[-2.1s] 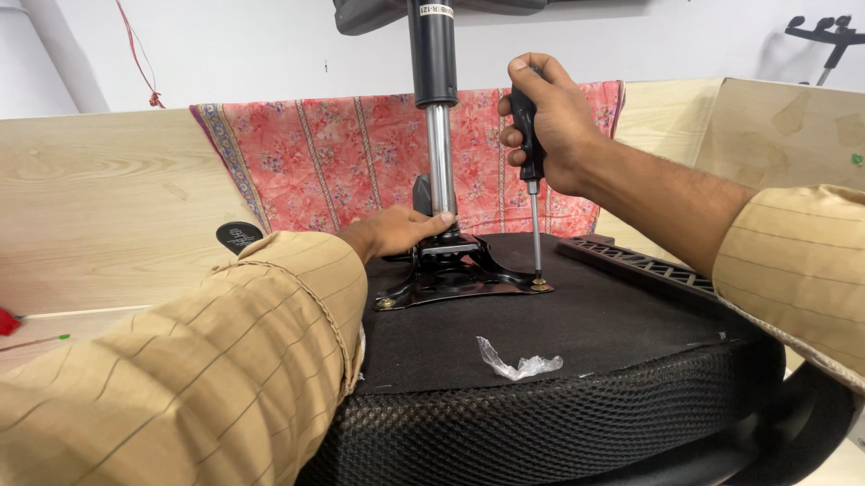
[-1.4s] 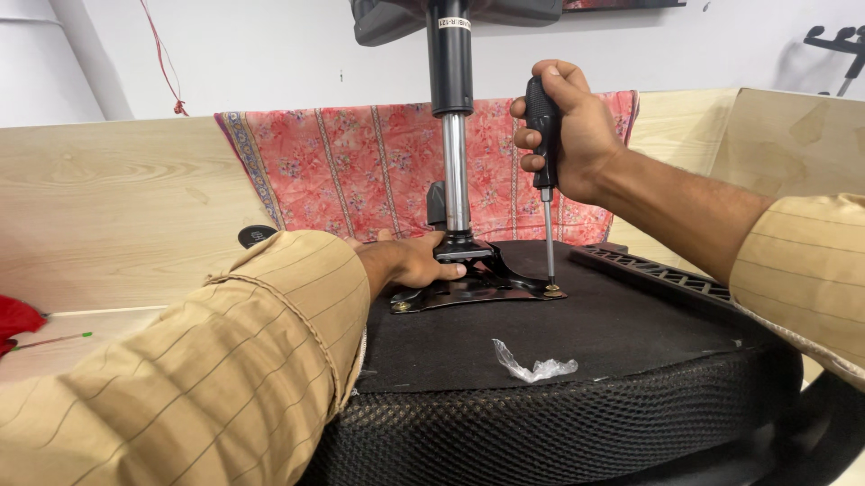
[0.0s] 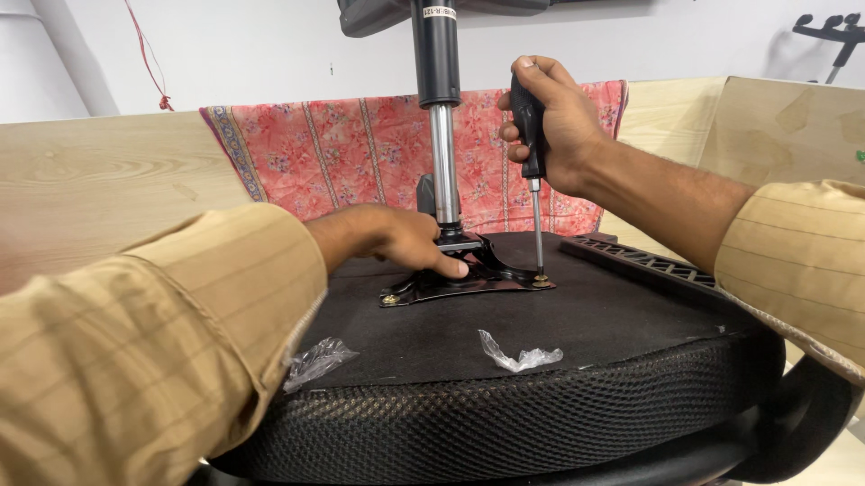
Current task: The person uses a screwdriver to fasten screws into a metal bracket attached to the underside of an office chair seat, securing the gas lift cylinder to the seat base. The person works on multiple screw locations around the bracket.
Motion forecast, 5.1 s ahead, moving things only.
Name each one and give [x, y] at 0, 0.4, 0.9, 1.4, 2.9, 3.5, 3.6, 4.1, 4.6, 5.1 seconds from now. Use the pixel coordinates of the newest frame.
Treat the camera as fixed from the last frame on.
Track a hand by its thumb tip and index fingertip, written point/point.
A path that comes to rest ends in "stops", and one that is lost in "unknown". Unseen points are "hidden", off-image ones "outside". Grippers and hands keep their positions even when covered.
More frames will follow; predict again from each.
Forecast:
left hand: [466, 275]/[444, 257] [477, 214]/[467, 201] [465, 271]/[454, 223] [462, 269]/[469, 223] [447, 264]/[474, 232] [451, 264]/[474, 233] [452, 265]/[474, 232] [450, 264]/[473, 233] stops
right hand: [522, 59]/[516, 73] [521, 59]/[508, 76] [541, 69]/[518, 68] [545, 56]/[509, 65] [539, 57]/[519, 65] [518, 48]/[517, 63] [527, 40]/[516, 59] [525, 56]/[515, 66] [511, 59]/[500, 73] [507, 47]/[511, 67]

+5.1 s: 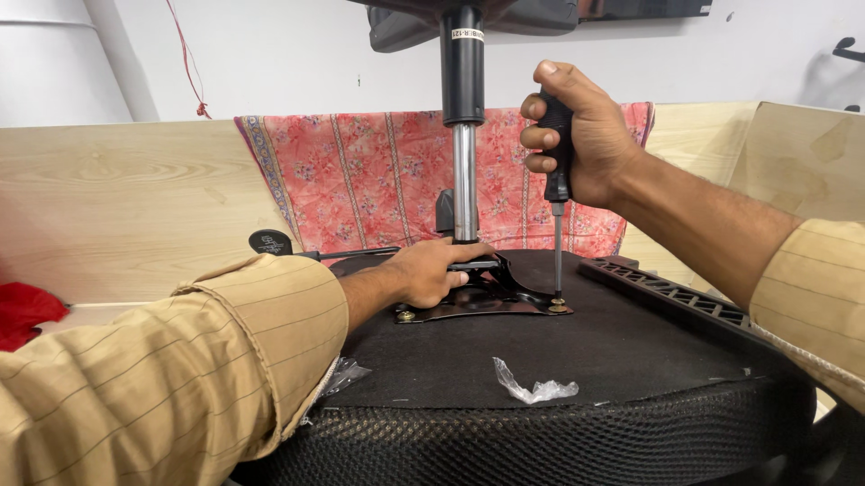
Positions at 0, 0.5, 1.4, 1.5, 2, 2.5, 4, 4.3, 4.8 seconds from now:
right hand: [544, 62]/[546, 81] [580, 71]/[559, 86] [574, 72]/[552, 80] [570, 63]/[553, 81] [542, 70]/[535, 84] [569, 53]/[554, 79] [571, 71]/[550, 85] [576, 65]/[548, 80] [558, 79]/[555, 86]

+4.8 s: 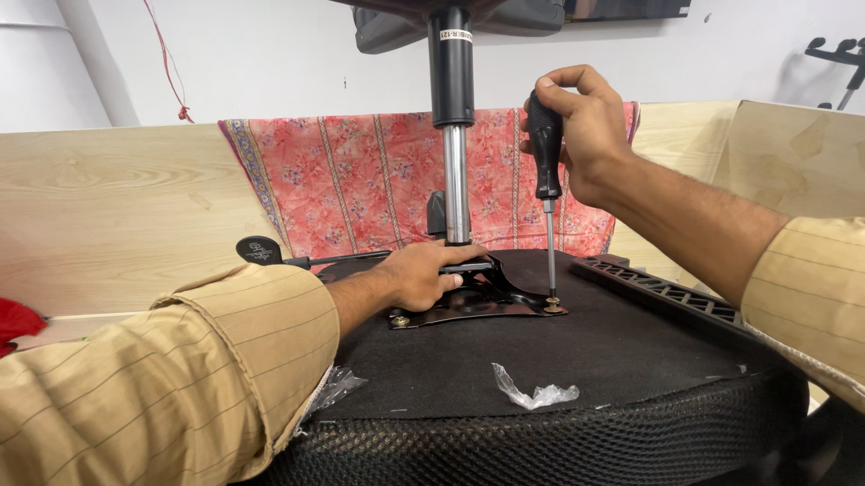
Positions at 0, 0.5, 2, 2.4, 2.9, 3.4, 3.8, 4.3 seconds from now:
right hand: [542, 81]/[539, 88] [527, 77]/[530, 85] [566, 77]/[541, 80] [540, 59]/[541, 80] [558, 66]/[526, 81] [560, 53]/[535, 81] [545, 60]/[532, 78] [562, 53]/[541, 76]

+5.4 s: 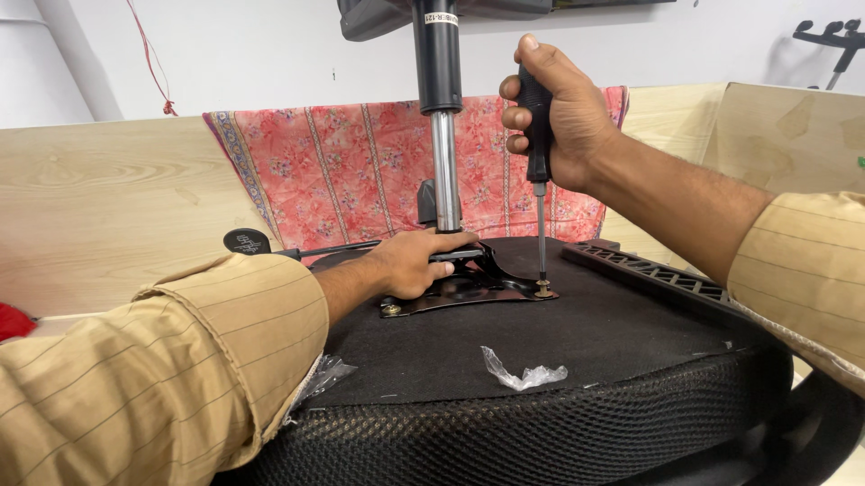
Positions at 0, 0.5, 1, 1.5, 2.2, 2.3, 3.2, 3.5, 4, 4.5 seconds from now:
right hand: [528, 38]/[524, 64] [551, 48]/[525, 59] [522, 43]/[516, 63] [549, 49]/[517, 61] [539, 41]/[537, 61] [536, 41]/[534, 61] [552, 21]/[544, 61] [551, 25]/[540, 64] [554, 39]/[515, 71] [537, 43]/[517, 84]

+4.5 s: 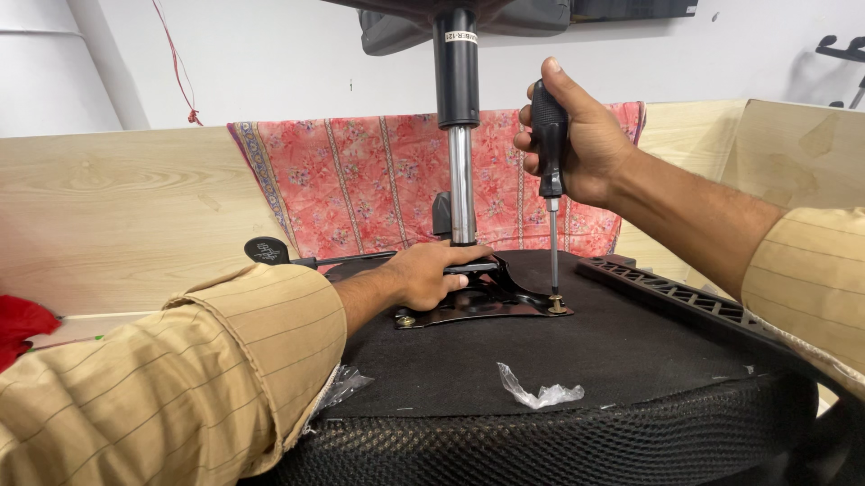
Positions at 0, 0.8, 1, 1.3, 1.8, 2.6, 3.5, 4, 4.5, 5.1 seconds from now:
black-handled screwdriver: [551, 189] [598, 241] [624, 243] [637, 265] [658, 286] [794, 330] outside [777, 439] [783, 387] [705, 206]
brass screw with washer: [556, 301] [573, 298] [573, 298] [573, 298] [571, 297] [717, 288] hidden hidden [728, 382] hidden
left hand: [466, 282]/[490, 249] [465, 281]/[490, 247] [466, 282]/[491, 248] [465, 282]/[490, 250] [458, 280]/[485, 246] [446, 278]/[475, 245] [456, 277]/[486, 243] [451, 284]/[477, 248] [450, 283]/[476, 246] [442, 289]/[468, 250]
right hand: [555, 61]/[535, 99] [513, 182]/[515, 204] [526, 232]/[544, 233] [551, 272]/[562, 266] [563, 306]/[563, 296] [710, 284]/[705, 278] [706, 391]/[705, 385] [711, 385]/[708, 379] [710, 332]/[714, 326] [597, 157]/[595, 171]

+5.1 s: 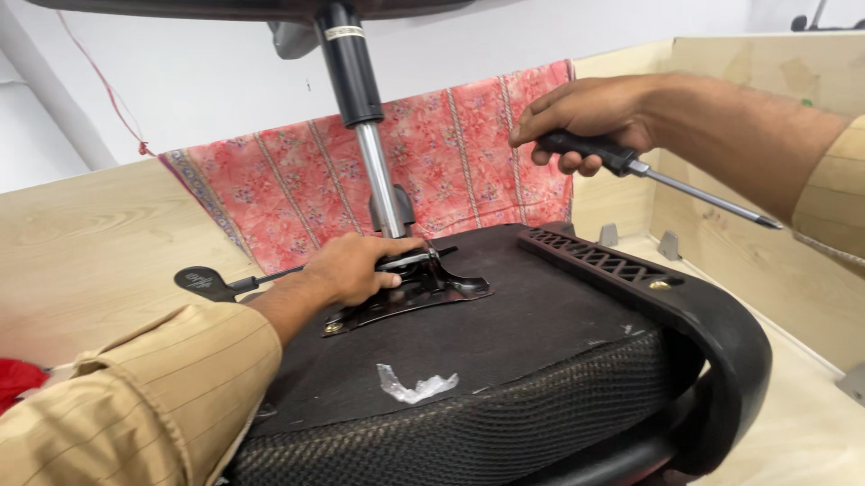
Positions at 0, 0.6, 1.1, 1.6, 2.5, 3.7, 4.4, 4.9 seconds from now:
black-handled screwdriver: [629, 165] [444, 169] [395, 195] [401, 202] [384, 207] stops
brass screw with washer: [333, 328] [333, 328] [333, 328] [333, 328] [407, 311] stops
left hand: [396, 285]/[419, 242] [415, 271]/[447, 235] [393, 296]/[419, 282] [412, 300]/[425, 297] [407, 315]/[415, 311] [412, 313]/[426, 293] [405, 306]/[424, 296] [403, 303]/[402, 266]
right hand: [517, 132]/[521, 146] [387, 80]/[394, 94] [360, 91]/[369, 98] [361, 104]/[361, 103] [349, 84]/[347, 113] [329, 91]/[332, 105] [344, 83]/[339, 108] [334, 81]/[332, 107]

